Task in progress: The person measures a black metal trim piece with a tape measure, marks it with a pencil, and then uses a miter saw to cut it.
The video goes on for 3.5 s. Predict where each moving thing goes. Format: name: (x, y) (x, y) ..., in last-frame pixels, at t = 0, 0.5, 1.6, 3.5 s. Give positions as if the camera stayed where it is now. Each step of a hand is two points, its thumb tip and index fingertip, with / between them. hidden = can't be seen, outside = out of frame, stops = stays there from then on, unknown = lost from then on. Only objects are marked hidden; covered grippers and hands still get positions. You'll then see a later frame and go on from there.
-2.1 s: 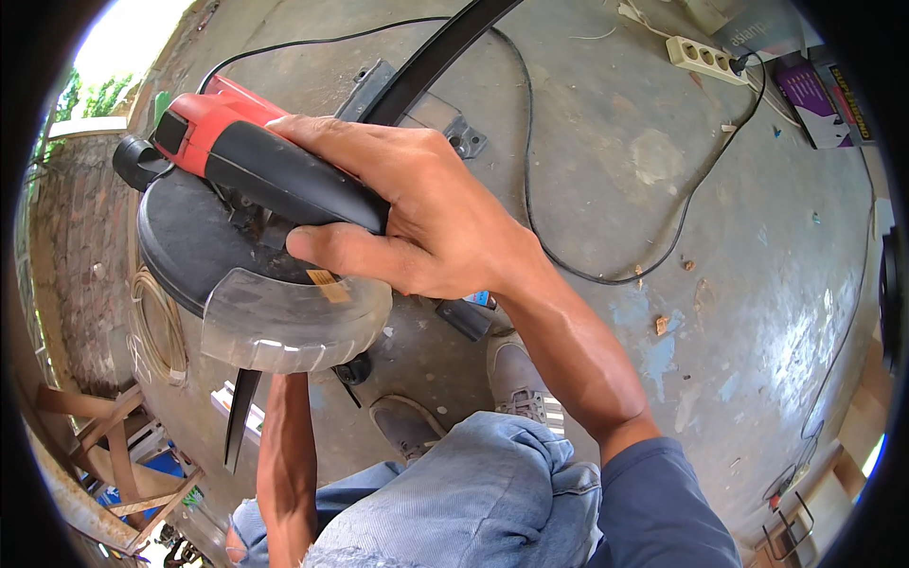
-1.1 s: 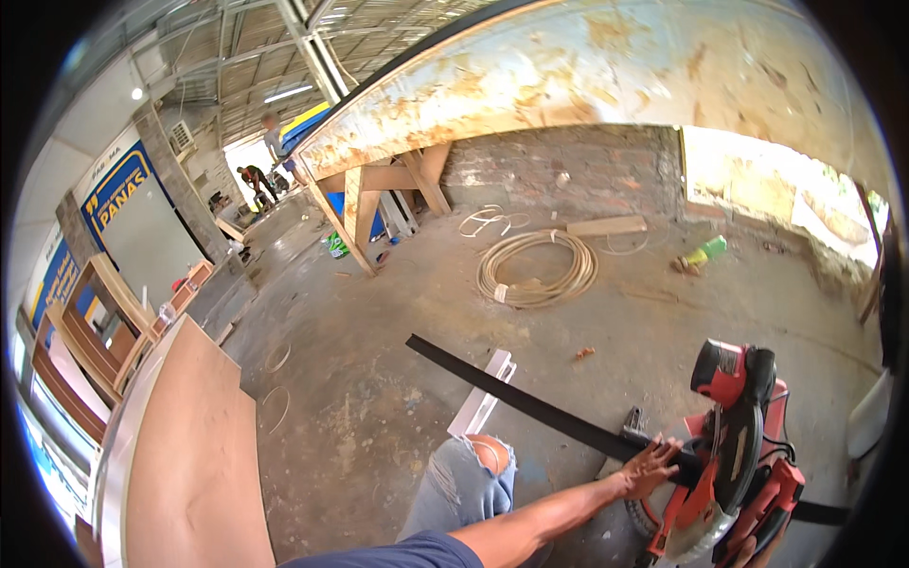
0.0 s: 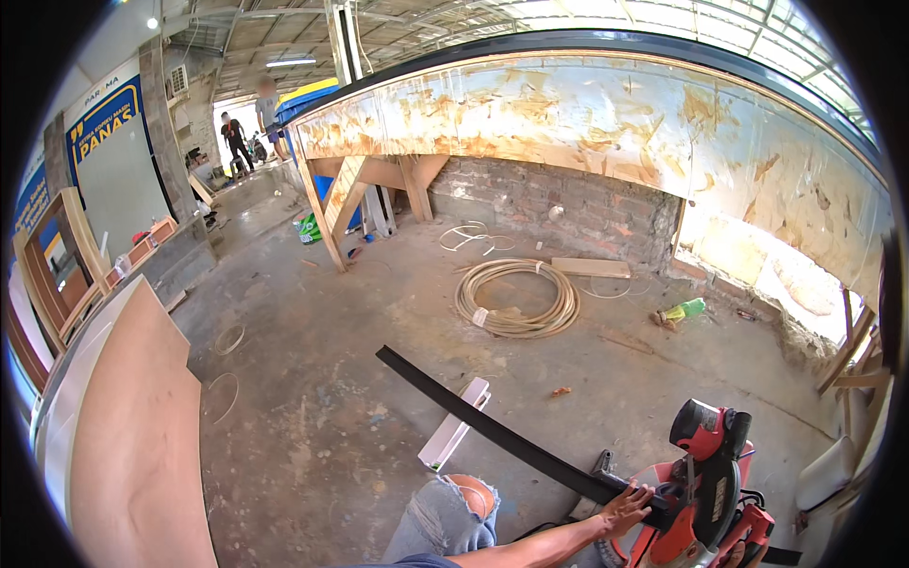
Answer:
red and black miter saw: (707, 490) (704, 490) (707, 490) (712, 549)
right hand: (743, 543)/(763, 537) (743, 542)/(775, 529) (766, 540)/(767, 521) (759, 524)/(753, 505)

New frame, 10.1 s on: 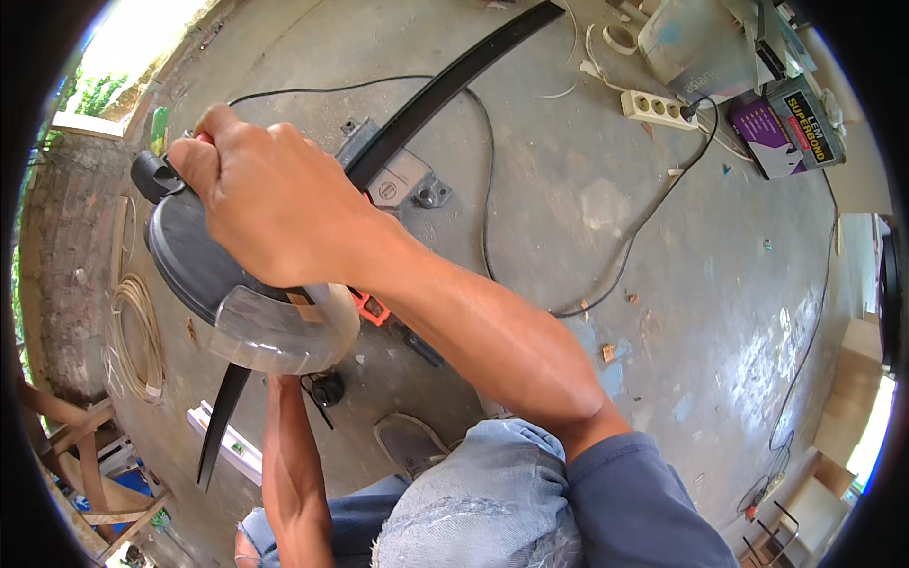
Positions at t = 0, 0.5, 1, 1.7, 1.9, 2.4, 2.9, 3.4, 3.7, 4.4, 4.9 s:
red and black miter saw: (249, 263) (251, 272) (224, 260) (230, 249) (230, 249) (218, 248) (258, 228) (222, 241) (225, 245) (236, 243) (251, 242)
long black metal trim piece: hidden hidden (249, 346) (381, 154) (378, 160) (365, 166) (383, 175) (354, 176) (350, 180) (356, 180) (367, 181)
right hand: (198, 166)/(209, 172) (213, 147)/(214, 173) (201, 133)/(219, 155) (194, 149)/(220, 158) (202, 147)/(230, 149) (197, 152)/(222, 153) (230, 156)/(254, 157) (202, 161)/(230, 165) (194, 169)/(223, 169) (211, 166)/(239, 170) (229, 167)/(250, 165)

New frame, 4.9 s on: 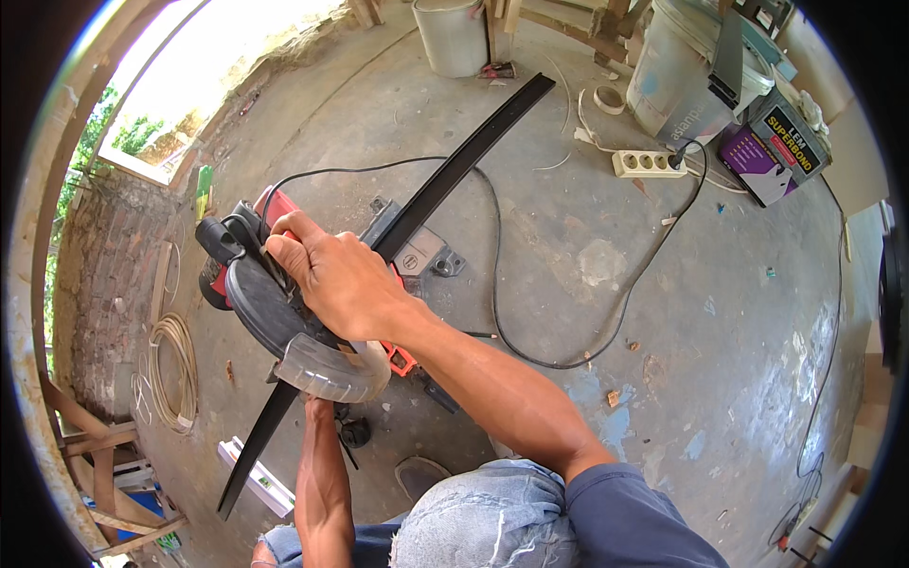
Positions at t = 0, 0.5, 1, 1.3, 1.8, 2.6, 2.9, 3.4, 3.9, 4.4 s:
left hand: (297, 362)/(311, 348) (294, 363)/(304, 348) (289, 361)/(301, 346) (293, 360)/(307, 345) (278, 366)/(293, 350) (285, 362)/(301, 347) (285, 361)/(301, 346) (280, 362)/(299, 346) (276, 359)/(297, 343) (286, 356)/(306, 347)

